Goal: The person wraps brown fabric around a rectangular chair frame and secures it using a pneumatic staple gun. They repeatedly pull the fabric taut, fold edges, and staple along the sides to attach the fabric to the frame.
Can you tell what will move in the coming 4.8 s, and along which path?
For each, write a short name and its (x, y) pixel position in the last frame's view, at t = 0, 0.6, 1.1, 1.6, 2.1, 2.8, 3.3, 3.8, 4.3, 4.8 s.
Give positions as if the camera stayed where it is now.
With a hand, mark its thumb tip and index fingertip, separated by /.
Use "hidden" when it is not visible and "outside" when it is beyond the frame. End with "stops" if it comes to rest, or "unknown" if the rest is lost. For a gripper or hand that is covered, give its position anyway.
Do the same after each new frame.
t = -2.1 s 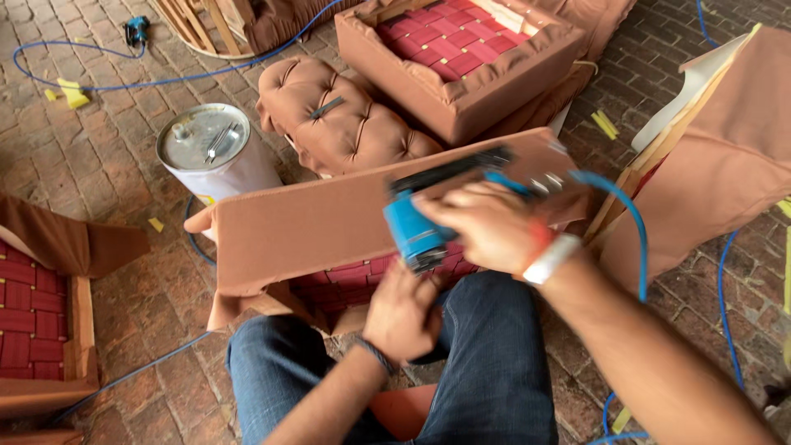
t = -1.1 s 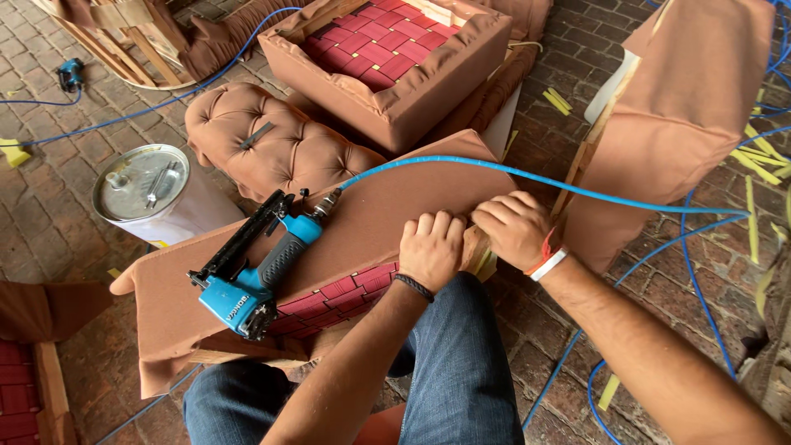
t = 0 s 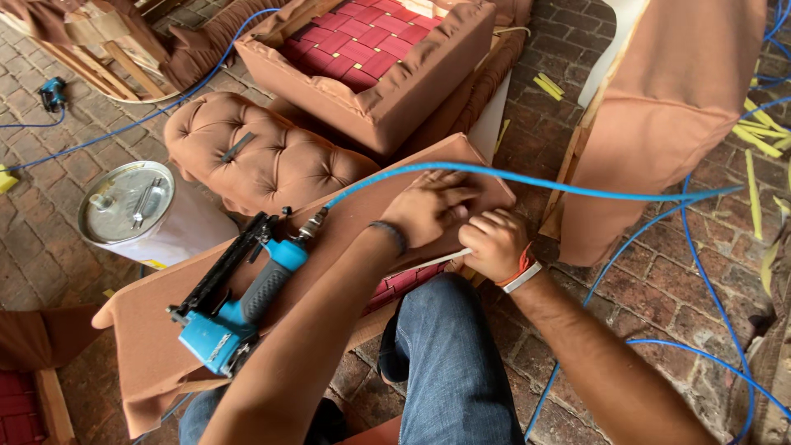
blue pneumatic staple gun: (237, 297) (237, 297) (237, 297) (241, 265) (410, 114) (523, 253) (528, 254) (496, 266) (492, 265) (498, 283)
rectangular chair frame wrapped in brown fabric: (315, 274) (321, 271) (322, 268) (341, 245) (312, 272) (313, 259) stops
left hand: (472, 207)/(474, 180) (497, 221)/(496, 169) (497, 212)/(487, 155) (497, 198)/(484, 143) (496, 193)/(481, 153) (482, 209)/(481, 154) (476, 216)/(480, 161) (464, 223)/(476, 170) (466, 222)/(479, 170) (456, 227)/(474, 172)
right hand: (464, 242)/(475, 243) (499, 220)/(488, 222) (498, 216)/(493, 216) (297, 290)/(232, 264) (432, 157)/(417, 111) (505, 266)/(508, 248) (507, 266)/(508, 251) (495, 298)/(487, 245) (491, 291)/(495, 250) (517, 271)/(488, 259)

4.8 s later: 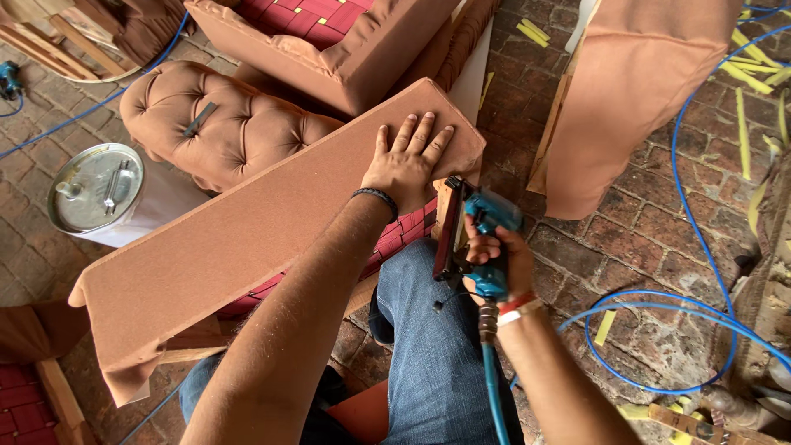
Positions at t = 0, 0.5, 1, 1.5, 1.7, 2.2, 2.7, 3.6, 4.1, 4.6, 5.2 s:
blue pneumatic staple gun: (477, 241) (445, 243) (394, 282) (425, 308) (433, 292) (370, 297) (356, 306) (310, 122) (244, 121) (233, 114) (233, 114)
rectangular chair frame wrapped in brown fabric: (287, 232) (293, 227) (299, 227) (298, 224) (296, 226) (296, 226) (296, 226) (305, 217) (300, 203) (317, 212) (275, 226)
left hand: (433, 187)/(449, 126) (429, 167)/(442, 128) (408, 149)/(435, 127) (355, 186)/(363, 162) (277, 217)/(290, 202) (363, 344)/(310, 294) (324, 396)/(298, 344) (257, 210)/(239, 190) (251, 203)/(220, 183) (253, 208)/(222, 186) (191, 224)/(173, 206)
right hand: (498, 227)/(468, 218) (464, 237)/(459, 247) (416, 269)/(408, 276) (450, 293)/(416, 291) (464, 280)/(427, 284) (396, 312)/(355, 293) (394, 295)/(362, 299) (364, 142)/(302, 101) (277, 132)/(235, 126) (317, 162)/(311, 145) (389, 78)/(410, 100)

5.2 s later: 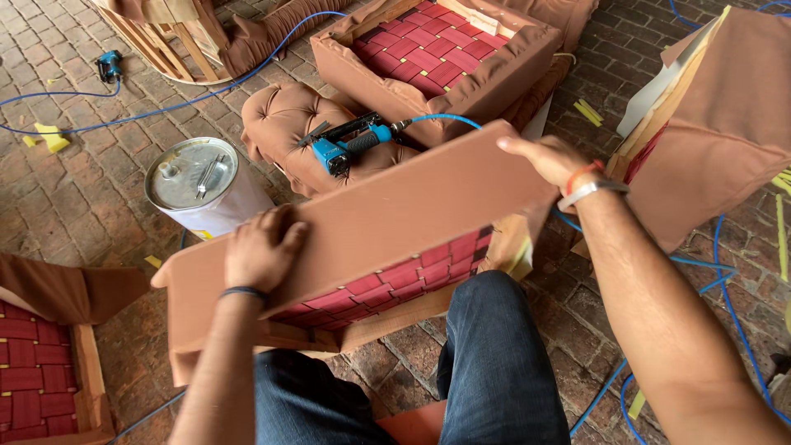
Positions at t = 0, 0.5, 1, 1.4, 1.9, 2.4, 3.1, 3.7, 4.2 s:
rectangular chair frame wrapped in brown fabric: (371, 245) (252, 263) (209, 261) (214, 245) (445, 195) (486, 205) (353, 230) (306, 268) (314, 264)
left hand: (298, 228)/(281, 210) (180, 279)/(113, 223) (10, 307)/outside outside (223, 291)/(245, 289) (295, 314)/(297, 310) (109, 254)/(154, 238) (208, 292)/(174, 273) (381, 288)/(338, 231)
right hand: (503, 141)/(507, 160) (313, 226)/(294, 204) (418, 223)/(410, 228) (465, 195)/(457, 198) unknown

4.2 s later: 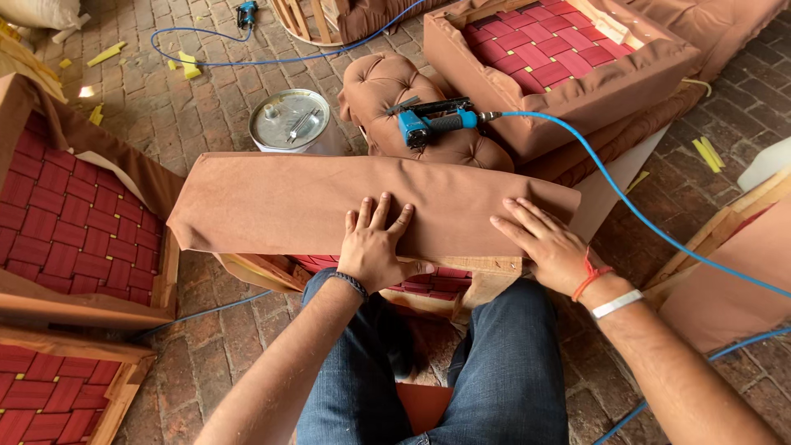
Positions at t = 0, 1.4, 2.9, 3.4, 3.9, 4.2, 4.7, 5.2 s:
rectangular chair frame wrapped in brown fabric: (377, 229) (375, 238) (375, 205) (370, 206) (366, 201) (375, 210) (365, 217) (358, 211)
left hand: (432, 269)/(407, 205) (416, 260)/(416, 257) (468, 237)/(458, 221) (464, 240)/(457, 228) (462, 253)/(466, 248) (355, 176)/(349, 162) (527, 197)/(533, 186) (507, 267)/(523, 239)
right hand: (538, 250)/(499, 218) (500, 302)/(499, 275) (506, 227)/(495, 221) (501, 264)/(495, 226) (499, 250)/(508, 249) (505, 255)/(511, 259) (517, 268)/(521, 273) (524, 270)/(534, 276)

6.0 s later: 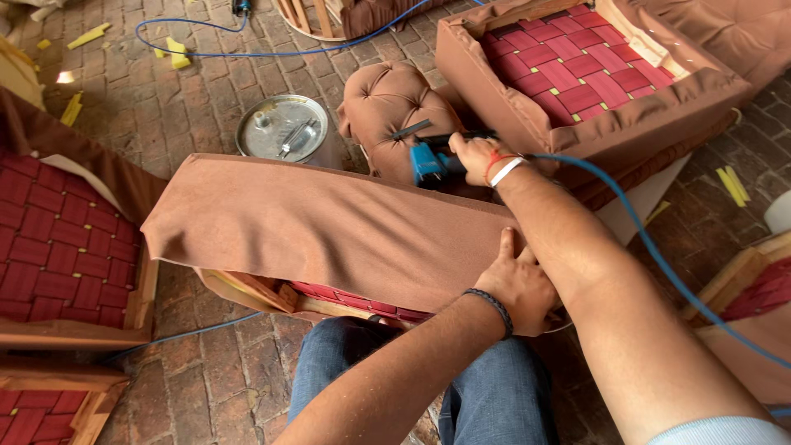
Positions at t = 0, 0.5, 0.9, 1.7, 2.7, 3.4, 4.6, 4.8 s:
blue pneumatic staple gun: (447, 161) (674, 343) (538, 387) (553, 416) (480, 165) (441, 166) stops
rectangular chair frame wrapped in brown fabric: (352, 247) (347, 264) (349, 263) (353, 261) (360, 273) (373, 278) (524, 287) (523, 295)
left hand: (554, 322)/(567, 288) (553, 322)/(560, 302) (541, 322)/(556, 279) (538, 317)/(554, 287) (425, 264)/(408, 210) (251, 230)/(228, 204) (409, 341)/(375, 273) (454, 325)/(447, 272)
right hand: (466, 179)/(451, 147) (619, 353)/(646, 336) (538, 408)/(548, 363) (545, 430)/(556, 385) (490, 190)/(462, 149) (512, 233)/(518, 203) (616, 273)/(635, 251) (502, 332)/(507, 284)

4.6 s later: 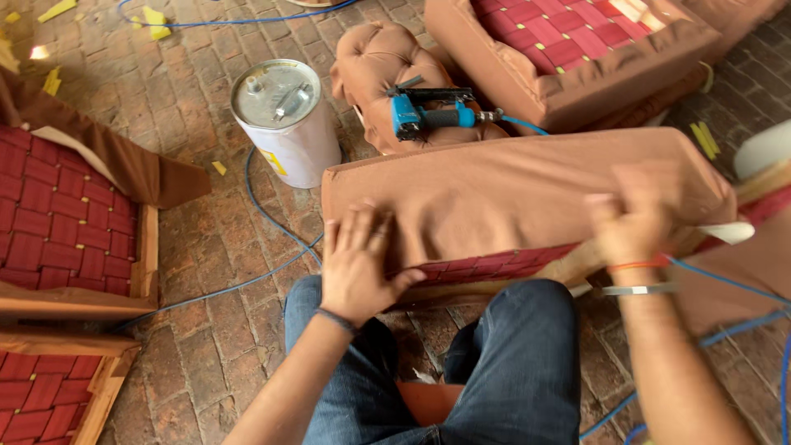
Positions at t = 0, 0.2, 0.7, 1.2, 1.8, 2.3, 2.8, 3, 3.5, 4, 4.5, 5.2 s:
rectangular chair frame wrapped in brown fabric: (513, 216) (512, 222) (517, 224) (524, 242) (530, 243) (533, 241) (526, 246) (532, 247) (530, 268) (531, 265) (524, 231) (509, 208)
left hand: (412, 270)/(378, 210) (452, 254)/(444, 207) (475, 223)/(466, 221) (482, 295)/(485, 289) (497, 303)/(479, 276) (517, 293)/(501, 264) (507, 297)/(511, 293) (499, 304)/(499, 290) (557, 204)/(557, 193) (564, 310)/(588, 260) (529, 272)/(555, 225) (511, 228)/(521, 193)
right hand: (593, 201)/(609, 180) (494, 258)/(498, 214) (517, 232)/(516, 218) (529, 286)/(535, 285) (516, 291)/(525, 288) (524, 298)/(534, 264) (539, 291)/(545, 291) (546, 299)/(546, 303) (542, 322)/(547, 329) (541, 330)/(550, 338) (521, 276)/(525, 286) (527, 197)/(536, 205)

